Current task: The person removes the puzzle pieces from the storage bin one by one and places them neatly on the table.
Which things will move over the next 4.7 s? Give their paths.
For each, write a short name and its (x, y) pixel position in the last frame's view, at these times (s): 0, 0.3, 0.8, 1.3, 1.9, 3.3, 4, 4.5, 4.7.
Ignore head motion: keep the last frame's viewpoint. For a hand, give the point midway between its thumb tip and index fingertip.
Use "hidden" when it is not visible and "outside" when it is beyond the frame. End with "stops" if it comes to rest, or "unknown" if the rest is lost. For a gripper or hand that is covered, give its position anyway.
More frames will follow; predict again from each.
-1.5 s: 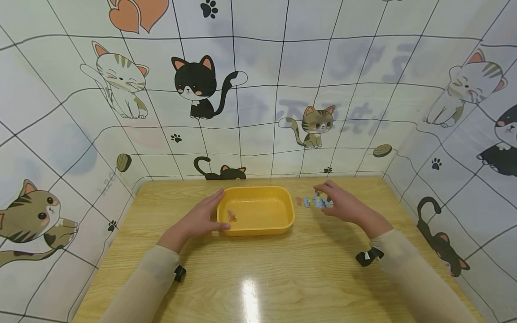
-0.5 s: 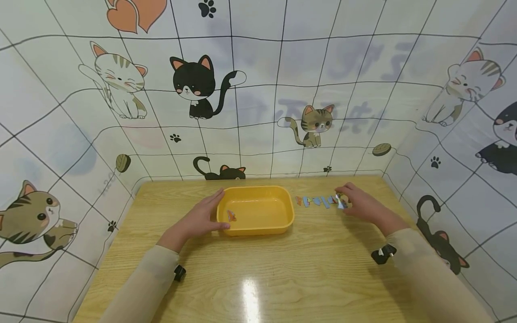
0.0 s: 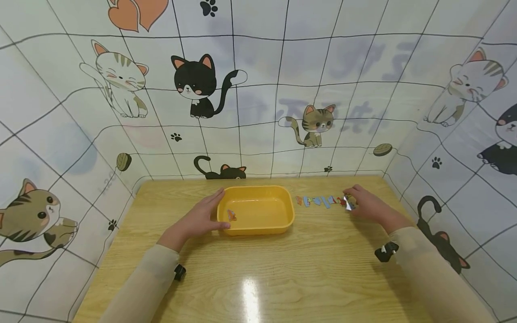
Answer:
right hand: (351, 201) (354, 201) (355, 202) (356, 203) (356, 202) (302, 193) (265, 202) (244, 212) (238, 215)

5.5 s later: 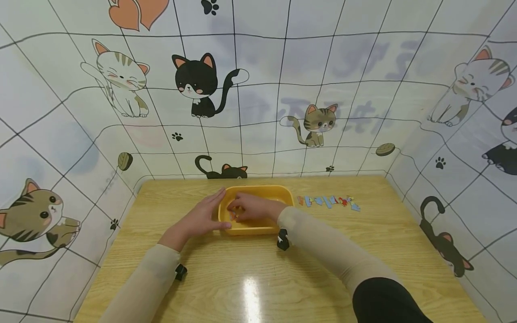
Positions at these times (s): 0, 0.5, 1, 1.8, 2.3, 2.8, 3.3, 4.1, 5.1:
small pink puzzle piece: (234, 214) (237, 211) (245, 206) (262, 199) (279, 193) (290, 191) (306, 192) (333, 190) (359, 193)
right hand: (234, 216) (239, 212) (247, 208) (264, 198) (281, 194) (292, 191) (308, 191) (333, 189) (360, 193)

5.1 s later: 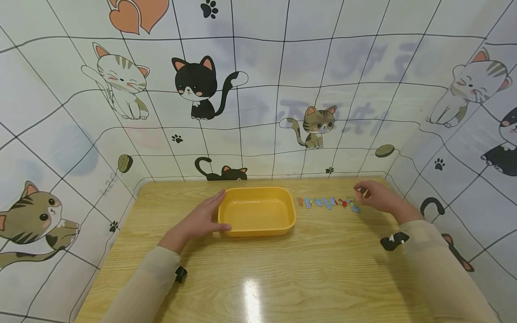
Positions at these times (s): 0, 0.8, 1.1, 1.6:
small pink puzzle piece: (359, 195) (362, 202) stops
right hand: (360, 195) (365, 202) stops

